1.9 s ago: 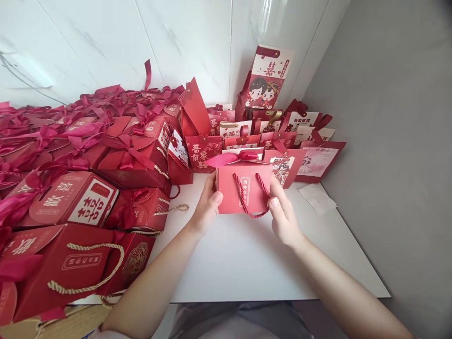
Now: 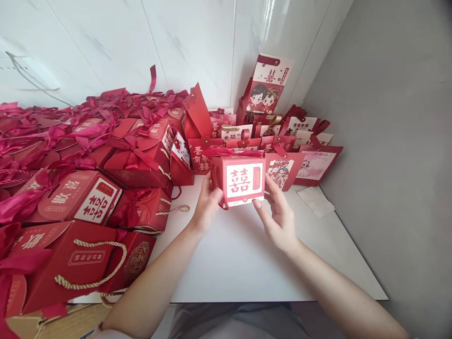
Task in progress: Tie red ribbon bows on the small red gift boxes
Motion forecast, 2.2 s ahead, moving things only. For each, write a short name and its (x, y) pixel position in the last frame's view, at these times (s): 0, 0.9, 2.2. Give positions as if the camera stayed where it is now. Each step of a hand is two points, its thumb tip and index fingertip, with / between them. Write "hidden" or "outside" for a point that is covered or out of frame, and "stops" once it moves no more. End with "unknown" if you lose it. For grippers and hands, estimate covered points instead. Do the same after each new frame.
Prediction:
red gift box with ribbon bow and red rope handles: (239, 179) (229, 175) (258, 204)
left hand: (222, 185)/(222, 169) (204, 175)/(232, 176) unknown
right hand: (256, 203)/(266, 175) (253, 212)/(252, 193) (282, 180)/(255, 177)

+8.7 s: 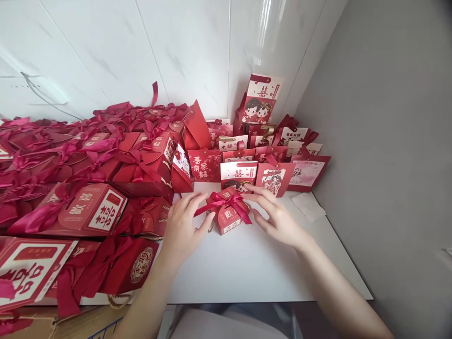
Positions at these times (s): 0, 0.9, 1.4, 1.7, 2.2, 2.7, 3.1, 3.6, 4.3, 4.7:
left hand: (211, 212)/(209, 198) (223, 210)/(233, 192) (224, 202)/(229, 200) (227, 205)/(228, 203) (213, 207)/(218, 199) (215, 202)/(215, 199) (212, 200)/(206, 214) (210, 204)/(207, 218) (210, 206)/(205, 219) (209, 206)/(203, 218)
right hand: (254, 212)/(241, 197) (235, 230)/(227, 225) (233, 240)/(229, 234) (248, 210)/(242, 202) (242, 201)/(236, 192) (238, 200)/(233, 195) (242, 200)/(235, 192) (243, 202)/(233, 195) (246, 203)/(236, 194) (245, 204)/(237, 194)

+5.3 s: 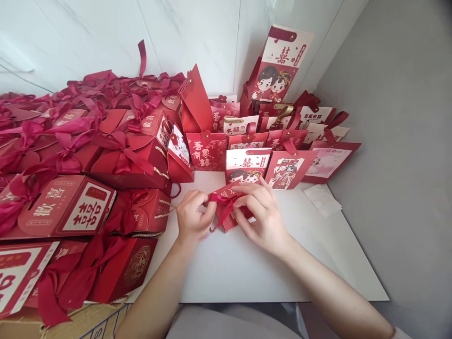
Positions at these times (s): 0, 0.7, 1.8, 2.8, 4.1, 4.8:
left hand: (212, 197)/(204, 212) (208, 191)/(203, 206) (214, 196)/(216, 186) (230, 197)/(232, 196) (213, 194)/(206, 211) (214, 199)/(206, 216)
right hand: (237, 207)/(233, 208) (229, 237)/(218, 228) (237, 237)/(227, 234) (251, 240)/(246, 243) (243, 195)/(249, 207) (248, 192)/(255, 205)

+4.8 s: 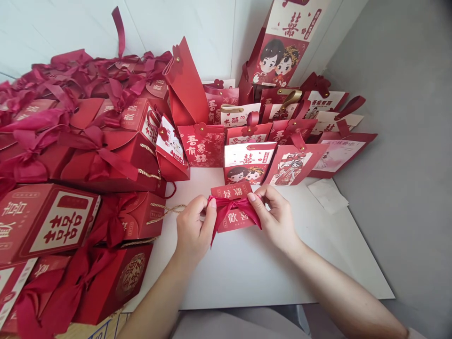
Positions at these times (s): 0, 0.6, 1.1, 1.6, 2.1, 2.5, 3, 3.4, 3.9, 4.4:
left hand: (212, 202)/(204, 222) (212, 202)/(205, 222) (233, 199)/(234, 199) (233, 201)/(234, 203) (234, 202)/(234, 202) (235, 205)/(237, 205) (236, 206)/(238, 207) (236, 205)/(238, 207) (217, 194)/(214, 196) (217, 191)/(211, 202)
right hand: (251, 194)/(258, 207) (253, 192)/(258, 205) (255, 192)/(257, 201) (247, 182)/(250, 191) (260, 190)/(249, 186) (255, 189)/(255, 201) (251, 199)/(253, 208) (249, 198)/(253, 203) (250, 210)/(246, 209) (251, 232)/(237, 234)

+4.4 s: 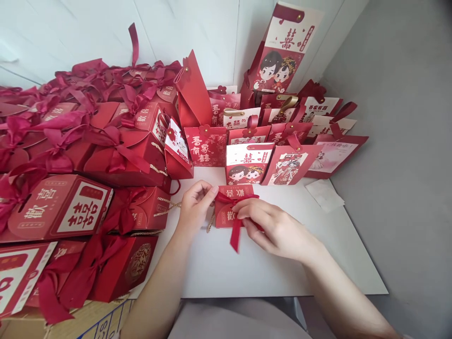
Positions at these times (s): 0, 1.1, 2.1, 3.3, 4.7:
left hand: (219, 186)/(213, 197) (228, 193)/(227, 194) (230, 194)/(230, 195) (208, 183)/(204, 185) (215, 185)/(211, 198)
right hand: (249, 222)/(237, 223) (231, 233)/(215, 227) (237, 234)/(220, 237) (255, 179)/(256, 190) (232, 195)/(230, 197)

